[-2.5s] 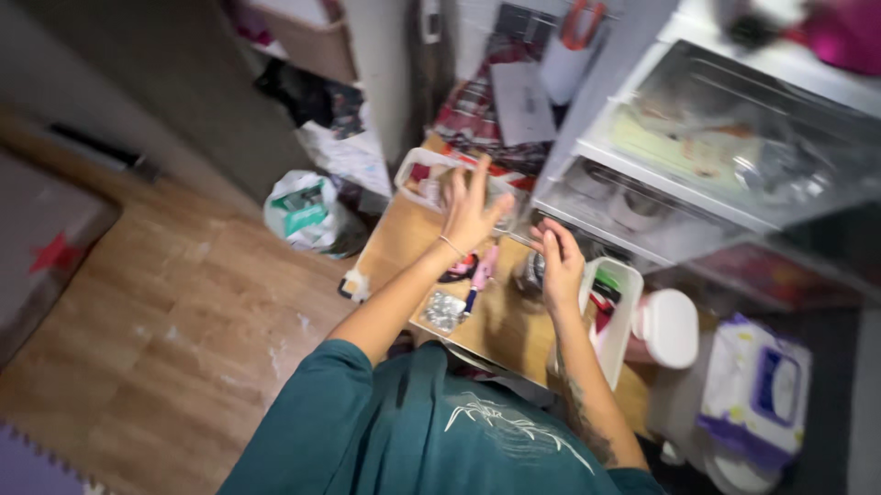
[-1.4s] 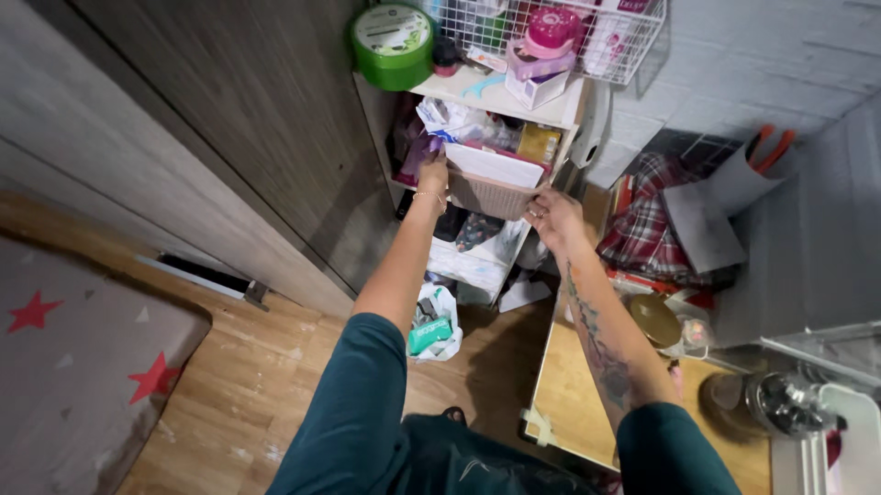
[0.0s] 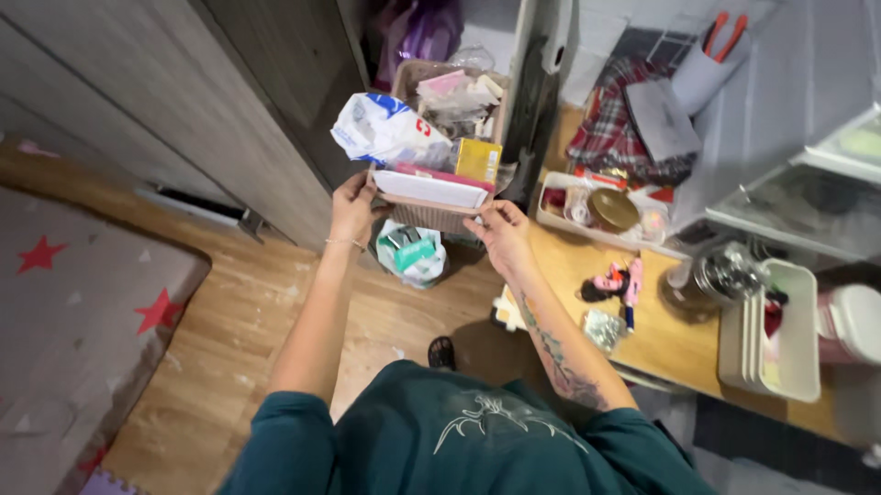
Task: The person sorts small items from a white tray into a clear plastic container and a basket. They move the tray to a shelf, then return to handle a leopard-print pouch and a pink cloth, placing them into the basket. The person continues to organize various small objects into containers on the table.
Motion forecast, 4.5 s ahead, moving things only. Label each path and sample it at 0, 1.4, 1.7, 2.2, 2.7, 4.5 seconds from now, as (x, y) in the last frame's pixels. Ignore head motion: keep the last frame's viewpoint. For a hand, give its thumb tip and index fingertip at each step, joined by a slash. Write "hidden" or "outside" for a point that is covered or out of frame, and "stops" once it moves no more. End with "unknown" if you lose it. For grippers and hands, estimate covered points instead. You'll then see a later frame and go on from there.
beige perforated basket: (440, 148) (545, 298) (552, 298) (559, 294) stops
white and blue plastic bag: (390, 132) (390, 132) (390, 132) (525, 280) (590, 200) hidden
left hand: (372, 181)/(381, 173) (480, 331)/(486, 322) (492, 334)/(494, 320) (515, 272)/(505, 254) (584, 229)/(563, 176) outside
right hand: (487, 208)/(486, 210) (580, 380)/(580, 380) (585, 378)/(588, 378) (620, 358)/(640, 351) (575, 279)/(633, 223) (583, 204)/(605, 180)

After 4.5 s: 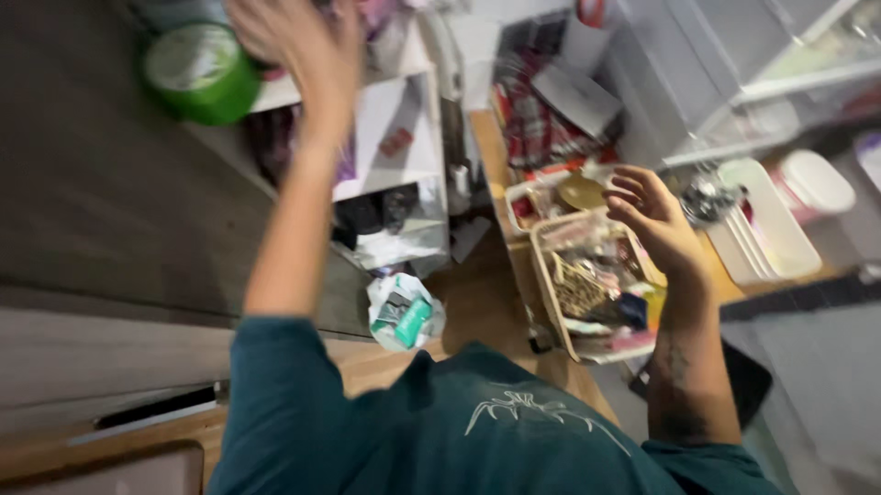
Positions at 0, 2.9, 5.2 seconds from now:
left hand: (383, 48)/(305, 11) outside (298, 17)/outside
right hand: (616, 200)/(617, 171) (735, 223)/(725, 201) (626, 146)/(626, 113)

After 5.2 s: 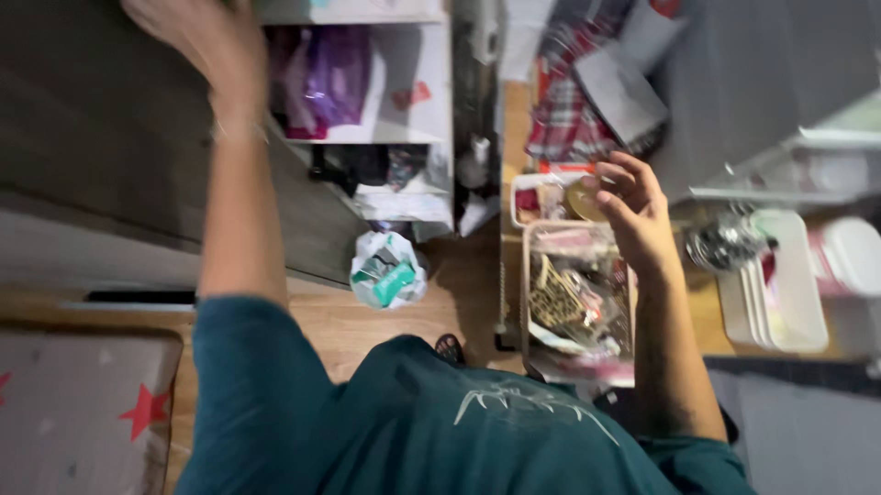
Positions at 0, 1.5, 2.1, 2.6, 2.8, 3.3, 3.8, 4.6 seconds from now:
leopard-print pouch: (557, 294) (723, 263) (681, 267) (556, 200) (515, 192) (392, 143) (418, 54) (414, 62)
left hand: outside (725, 304)/(723, 279) (655, 252)/(642, 236) (532, 218)/(518, 208) (501, 210)/(500, 204) (384, 155)/(381, 148) (409, 62)/(404, 60) (391, 59)/(373, 54)
right hand: (602, 198)/(613, 158) (725, 263)/(695, 254) (690, 265)/(668, 248) (582, 218)/(571, 214) (540, 210)/(534, 207) (519, 203)/(515, 190) (548, 208)/(545, 197) (533, 195)/(528, 188)

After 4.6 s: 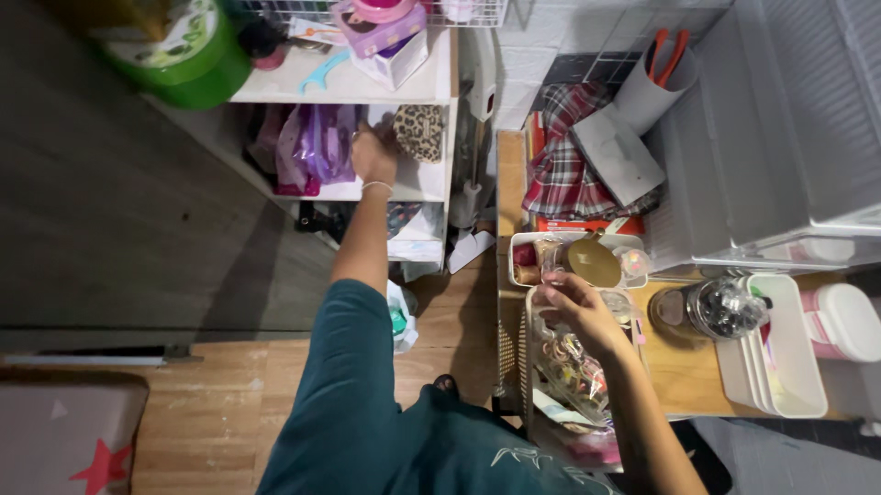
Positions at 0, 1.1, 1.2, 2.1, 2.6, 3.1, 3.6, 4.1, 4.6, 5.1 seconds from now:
small red and white packet: hidden (453, 113) (451, 115) (422, 87) (420, 89) hidden hidden hidden hidden hidden
white notched card in clear wrap: hidden hidden hidden hidden hidden hidden (623, 318) (623, 318) (618, 304) (735, 338)
left hand: (391, 135)/(372, 130) (398, 96)/(395, 90) (396, 88)/(396, 85) (404, 92)/(397, 91) (401, 135)/(415, 114) (571, 467)/(560, 447) outside (671, 355)/(669, 337) (623, 314)/(626, 305) (693, 340)/(684, 333)
right hand: (550, 291)/(543, 280) (483, 147)/(479, 139) (479, 147)/(475, 139) (452, 107)/(439, 71) (477, 127)/(477, 90) (638, 310)/(634, 279) (695, 327)/(686, 305) (713, 354)/(703, 336) (739, 388)/(728, 369) (736, 367)/(721, 340)

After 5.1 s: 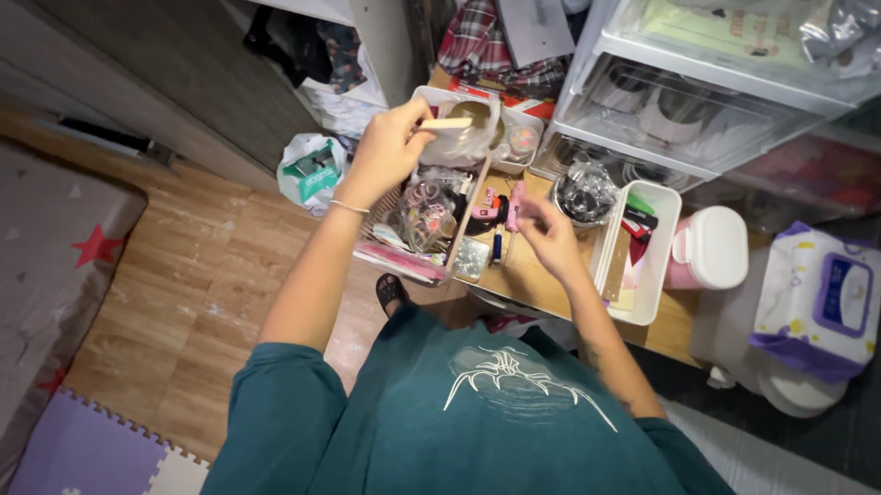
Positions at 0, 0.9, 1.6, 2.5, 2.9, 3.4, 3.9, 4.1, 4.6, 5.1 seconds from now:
white notched card in clear wrap: (456, 133) (582, 222) (706, 266) (674, 328) stops
clear bag of pink and white cloths: hidden hidden (527, 163) (607, 241) (632, 252) (631, 253) (587, 262) (637, 248) (673, 252) (639, 262)
left hand: (433, 136)/(424, 124) (442, 166)/(456, 138) (500, 147)/(500, 143) (574, 215)/(578, 209) (609, 208)/(598, 198) (619, 248)/(630, 217) (583, 258)/(599, 238) (599, 202)/(609, 189) (665, 254)/(686, 203) (626, 258)/(656, 218)
right hand: (518, 221)/(520, 198) (578, 225)/(581, 205) (697, 265)/(710, 246) (670, 258)/(667, 241) (661, 275)/(668, 254) (657, 273)/(666, 253) (608, 264)/(613, 245) (670, 261)/(680, 245) (683, 273)/(699, 251) (697, 252)/(701, 252)

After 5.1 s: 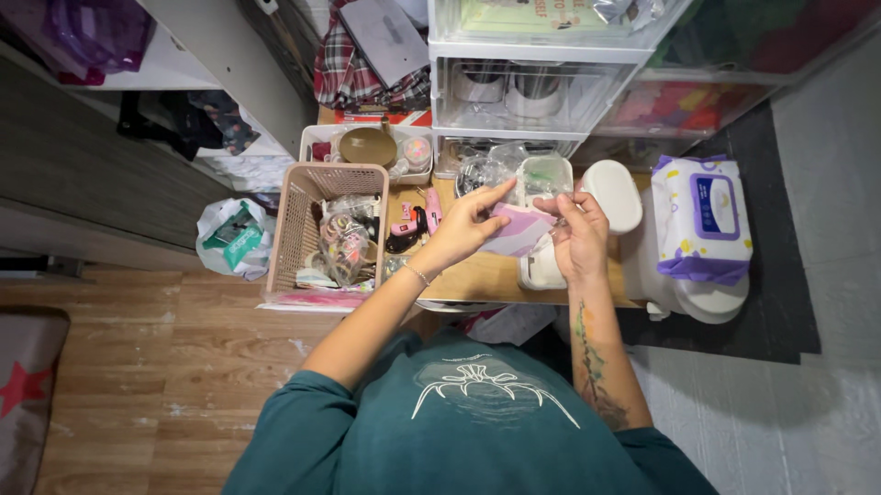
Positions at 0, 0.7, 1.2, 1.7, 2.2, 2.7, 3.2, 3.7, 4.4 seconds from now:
clear bag of pink and white cloths: (518, 223) (548, 220) stops
clear pouch of hair ties: (346, 243) (346, 243) (346, 243) (346, 243) (340, 239) (315, 204) (331, 190) (368, 211) (460, 189)
left hand: (506, 223)/(516, 181) (545, 210)/(542, 203) (522, 263)/(527, 245) (500, 260)/(499, 246) (364, 251)/(350, 235) (302, 199)/(303, 204) (319, 179)/(344, 181) (361, 180)/(364, 178) (380, 226)/(380, 211)
right hand: (562, 200)/(565, 199) (560, 225)/(568, 206) (551, 226)/(570, 222) (550, 229)/(541, 246) (540, 232)/(548, 239) (442, 247)/(462, 213) (387, 229)/(390, 206) (427, 208)/(425, 205) (494, 190)/(494, 195)

